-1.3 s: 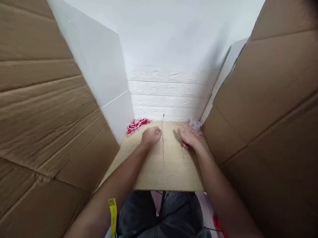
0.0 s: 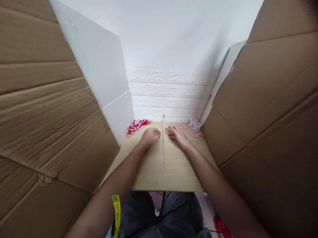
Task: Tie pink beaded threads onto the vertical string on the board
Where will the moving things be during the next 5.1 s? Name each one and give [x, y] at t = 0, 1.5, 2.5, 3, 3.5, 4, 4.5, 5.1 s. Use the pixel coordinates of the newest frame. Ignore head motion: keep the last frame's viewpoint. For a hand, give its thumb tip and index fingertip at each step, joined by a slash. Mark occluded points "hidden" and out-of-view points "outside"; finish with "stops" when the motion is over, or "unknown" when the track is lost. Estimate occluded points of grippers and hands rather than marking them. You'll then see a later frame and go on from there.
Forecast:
thin pink thread: [165, 134] [164, 136] [164, 141] [164, 142] [164, 142] [165, 139] [165, 136] [184, 137]
left hand: [159, 136]/[160, 135] [166, 135]/[167, 136] [161, 140]/[160, 143] [161, 143]/[159, 145] [161, 143]/[158, 145] [164, 140]/[161, 142] [165, 133]/[161, 139] [162, 129]/[157, 136]
right hand: [170, 127]/[168, 129] [166, 140]/[166, 138] [165, 144]/[165, 146] [165, 144]/[165, 147] [165, 143]/[167, 145] [166, 132]/[168, 135] [167, 137]/[165, 129] [203, 119]/[199, 115]

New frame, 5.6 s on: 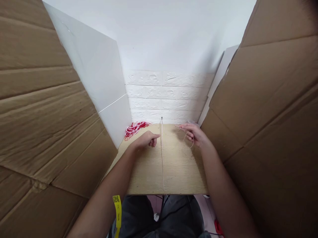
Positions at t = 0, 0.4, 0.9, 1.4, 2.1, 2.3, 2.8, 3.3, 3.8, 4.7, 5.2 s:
thin pink thread: [187, 140] [172, 139] [168, 137] [168, 139] [163, 139] [162, 140] [163, 143] [162, 149] [162, 149] [162, 147] [159, 143]
left hand: [160, 137]/[155, 146] [162, 145]/[153, 147] [161, 141]/[155, 144] [160, 140]/[154, 143] [158, 138]/[153, 142] [158, 137]/[153, 141] [160, 140]/[154, 143] [160, 152]/[161, 151] [161, 153]/[159, 153] [159, 147]/[160, 145] [151, 136]/[150, 137]
right hand: [182, 129]/[181, 129] [182, 139]/[181, 137] [178, 136]/[174, 132] [180, 137]/[178, 138] [167, 144]/[165, 138] [168, 153]/[163, 144] [173, 156]/[169, 153] [167, 153]/[165, 152] [165, 152]/[164, 150] [166, 153]/[165, 151] [168, 153]/[165, 152]

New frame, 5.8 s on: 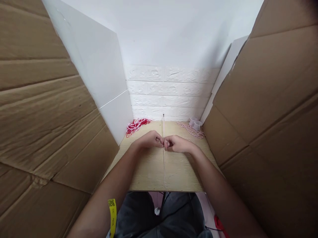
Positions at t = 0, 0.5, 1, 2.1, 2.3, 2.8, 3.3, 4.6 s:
thin pink thread: [163, 144] [160, 139] [160, 138] [162, 143] stops
left hand: [163, 147]/[163, 147] [152, 133]/[151, 134] [147, 130]/[145, 131] [153, 143]/[155, 143] [153, 146]/[155, 146] [151, 146]/[154, 147] [153, 144]/[153, 144] [154, 145]/[154, 143]

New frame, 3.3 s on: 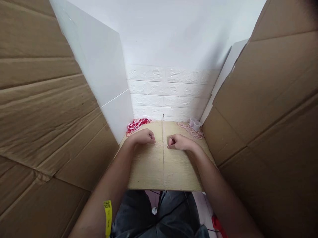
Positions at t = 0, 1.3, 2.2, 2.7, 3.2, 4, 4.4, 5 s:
left hand: [153, 143]/[153, 143] [154, 145]/[154, 142] [153, 146]/[153, 144] [153, 146]/[153, 144] [155, 145]/[156, 144] [158, 149]/[158, 149] stops
right hand: [170, 148]/[171, 147] [169, 150]/[170, 146] [174, 149]/[169, 150] [174, 146]/[176, 147] [172, 142]/[175, 143] [169, 150]/[169, 149] stops

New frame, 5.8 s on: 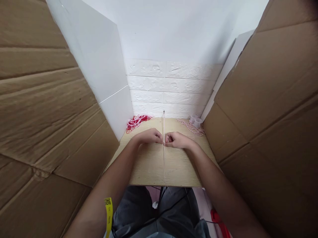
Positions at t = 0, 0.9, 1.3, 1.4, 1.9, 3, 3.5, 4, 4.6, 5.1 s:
left hand: [163, 143]/[162, 145] [162, 141]/[161, 143] [161, 140]/[161, 142] [161, 140]/[161, 142] [162, 140]/[161, 142] [160, 140]/[159, 143] [160, 140]/[159, 143] [161, 137]/[159, 142] [160, 137]/[161, 137] [160, 138]/[162, 137]

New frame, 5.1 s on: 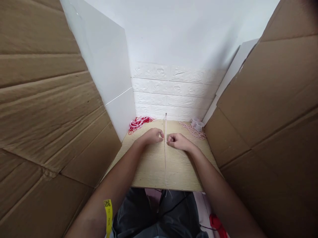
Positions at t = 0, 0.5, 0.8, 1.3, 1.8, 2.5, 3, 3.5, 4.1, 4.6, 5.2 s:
right hand: [169, 144]/[169, 144] [169, 144]/[169, 144] [169, 144]/[169, 144] [171, 144]/[169, 142] [169, 143]/[170, 145] [167, 133]/[169, 144] [169, 142]/[168, 142] [170, 143]/[169, 142] [167, 143]/[167, 144] stops

